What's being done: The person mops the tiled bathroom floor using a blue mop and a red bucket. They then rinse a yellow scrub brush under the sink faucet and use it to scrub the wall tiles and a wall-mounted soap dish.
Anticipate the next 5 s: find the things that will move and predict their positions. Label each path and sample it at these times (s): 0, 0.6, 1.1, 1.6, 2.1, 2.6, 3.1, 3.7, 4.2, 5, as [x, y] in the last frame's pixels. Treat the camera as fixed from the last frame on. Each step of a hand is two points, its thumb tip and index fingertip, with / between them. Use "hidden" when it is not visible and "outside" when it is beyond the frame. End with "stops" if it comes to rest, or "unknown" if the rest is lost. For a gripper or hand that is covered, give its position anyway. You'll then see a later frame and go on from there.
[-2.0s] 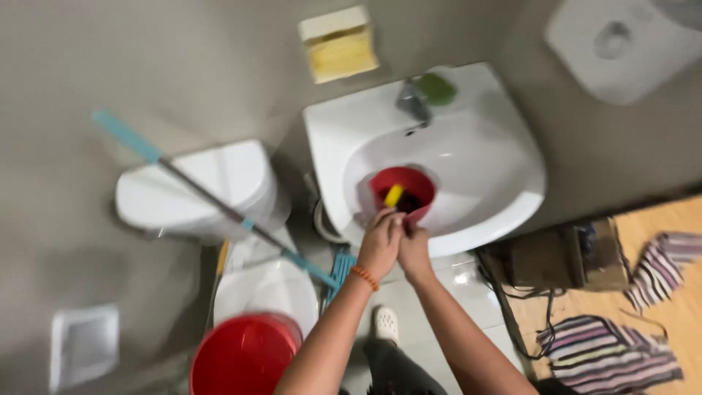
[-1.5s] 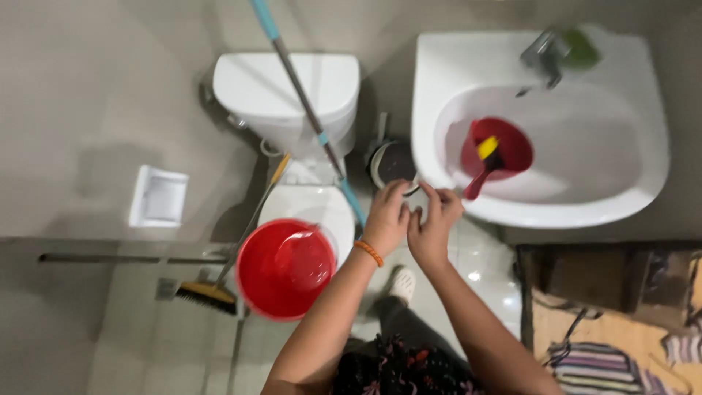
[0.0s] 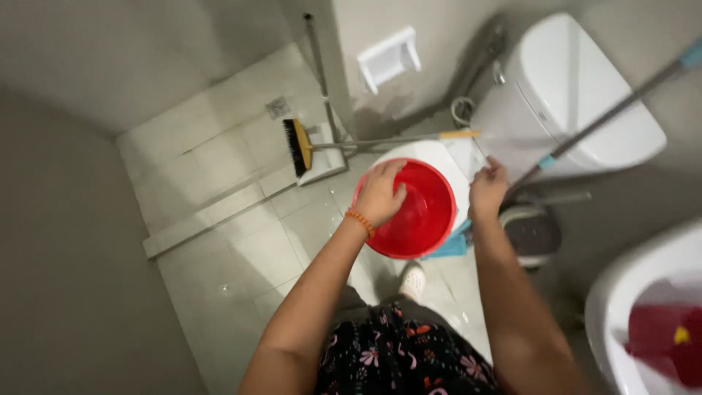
blue flat mop with metal pole: [570, 145] [435, 102] [467, 176] [539, 345] [506, 368] [505, 384] [375, 309] [51, 131] outside outside
left hand: [403, 187]/[404, 161] [407, 152]/[404, 119] [469, 187]/[463, 139] [536, 339]/[552, 321] [512, 352]/[514, 345] [508, 360]/[507, 354] [424, 305]/[406, 298] [137, 92]/[137, 63] [115, 72]/[67, 33] [135, 62]/[126, 60]
right hand: [477, 172]/[485, 156] [437, 103]/[471, 77] [455, 173]/[460, 169] [514, 306]/[509, 299] [485, 312]/[488, 308] [476, 316]/[481, 308] [384, 273]/[390, 262] [188, 105]/[188, 100] outside [102, 39]/[115, 53]

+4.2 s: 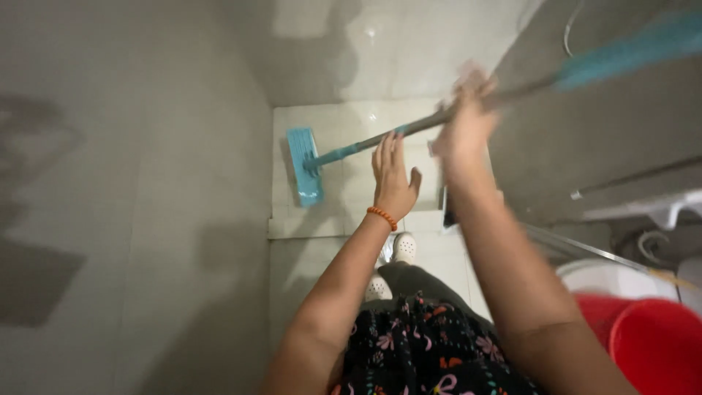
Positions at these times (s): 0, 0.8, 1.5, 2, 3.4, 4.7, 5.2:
blue flat mop with metal pole: [417, 126] [369, 141] [412, 162] [476, 153] [367, 141] [404, 200] [389, 197]
left hand: [413, 168]/[399, 134] [393, 147]/[389, 145] [451, 171]/[447, 174] [516, 168]/[505, 177] [389, 166]/[385, 169] [414, 219]/[419, 227] [396, 216]/[402, 224]
right hand: [464, 84]/[472, 73] [405, 136]/[410, 149] [470, 153]/[465, 169] [534, 142]/[525, 164] [397, 155]/[396, 163] [434, 233]/[432, 236] [412, 230]/[414, 228]

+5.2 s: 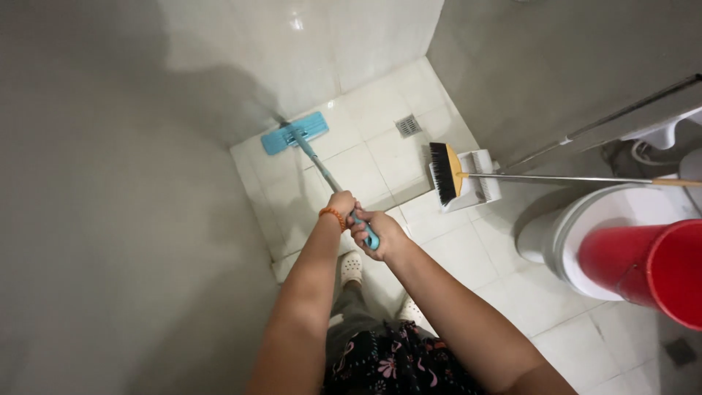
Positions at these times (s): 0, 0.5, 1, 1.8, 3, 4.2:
blue flat mop with metal pole: [331, 182] [335, 189] [373, 209] [400, 204] [430, 194] [411, 139]
left hand: [350, 198]/[357, 204] [355, 207]/[362, 213] [393, 225]/[400, 230] [413, 226]/[419, 229] [450, 218]/[455, 222] [427, 169]/[421, 167]
right hand: [357, 212]/[358, 209] [366, 225]/[363, 224] [414, 254]/[409, 253] [439, 253]/[438, 256] [486, 249]/[480, 249] [437, 191]/[437, 184]

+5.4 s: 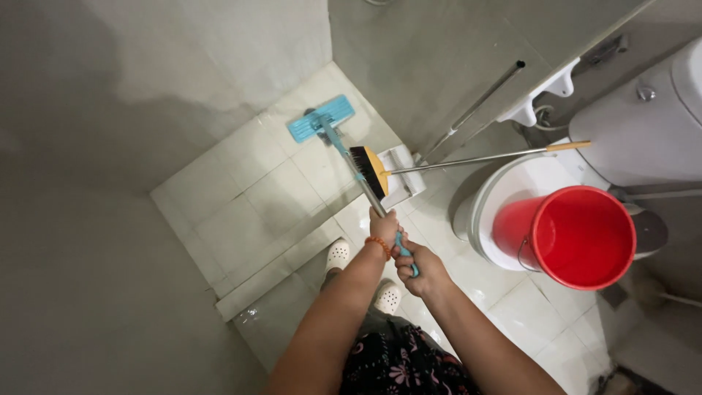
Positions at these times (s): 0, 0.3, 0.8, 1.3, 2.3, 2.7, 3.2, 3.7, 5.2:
blue flat mop with metal pole: [362, 182] [361, 177] [365, 158] [361, 181] [325, 199] [291, 200] [300, 191] [307, 192] [142, 206]
left hand: [394, 210]/[385, 207] [385, 202]/[379, 198] [392, 183]/[388, 185] [398, 228]/[396, 230] [356, 243]/[336, 233] [332, 229]/[313, 224] [345, 202]/[333, 201] [352, 204]/[352, 206] [179, 196]/[184, 200]
right hand: [403, 242]/[402, 242] [393, 231]/[392, 231] [403, 202]/[401, 208] [409, 246]/[404, 246] [350, 257]/[345, 264] [334, 246]/[334, 258] [344, 223]/[343, 229] [348, 233]/[340, 229] [148, 218]/[157, 205]

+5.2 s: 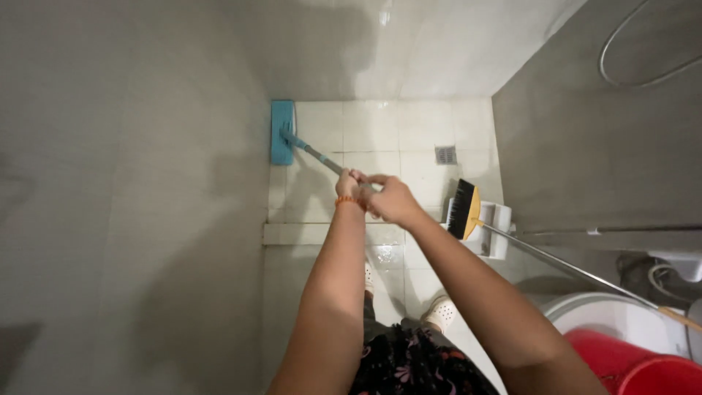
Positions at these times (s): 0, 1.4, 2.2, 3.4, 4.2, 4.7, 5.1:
blue flat mop with metal pole: [333, 167] [453, 208] [384, 194] [309, 187] [334, 170] [340, 180] [374, 224]
left hand: [346, 170]/[350, 176] [485, 218]/[480, 218] [403, 199]/[399, 201] [333, 195]/[323, 201] [372, 177]/[362, 181] [371, 184]/[368, 187] [414, 233]/[399, 238]
right hand: [364, 194]/[366, 184] [561, 225]/[564, 243] [451, 200]/[455, 219] [315, 224]/[322, 227] [364, 180]/[367, 193] [368, 187]/[375, 200] [417, 251]/[417, 259]

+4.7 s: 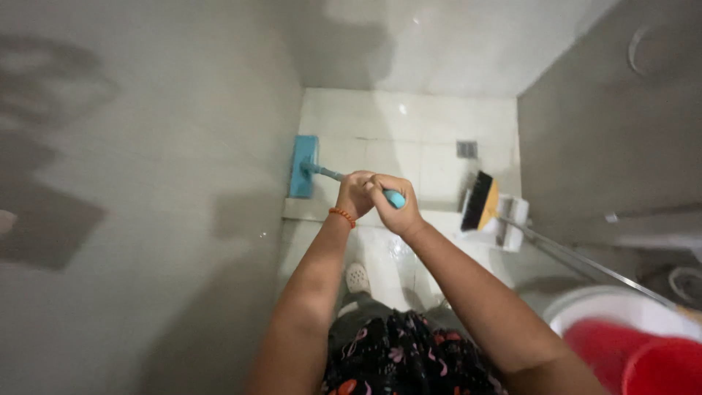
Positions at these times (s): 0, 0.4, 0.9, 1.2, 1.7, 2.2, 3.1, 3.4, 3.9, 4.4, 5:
blue flat mop with metal pole: [346, 180] [379, 222] [475, 300] [528, 331] [499, 353] [484, 360] outside outside outside outside outside
left hand: [376, 185]/[373, 188] [418, 233]/[404, 238] [512, 325]/[499, 321] [553, 358]/[543, 351] [506, 385]/[499, 379] [485, 385]/[492, 377] outside outside outside outside outside
right hand: [372, 185]/[379, 197] [421, 247]/[420, 255] [532, 348]/[527, 353] outside outside outside outside outside outside outside outside

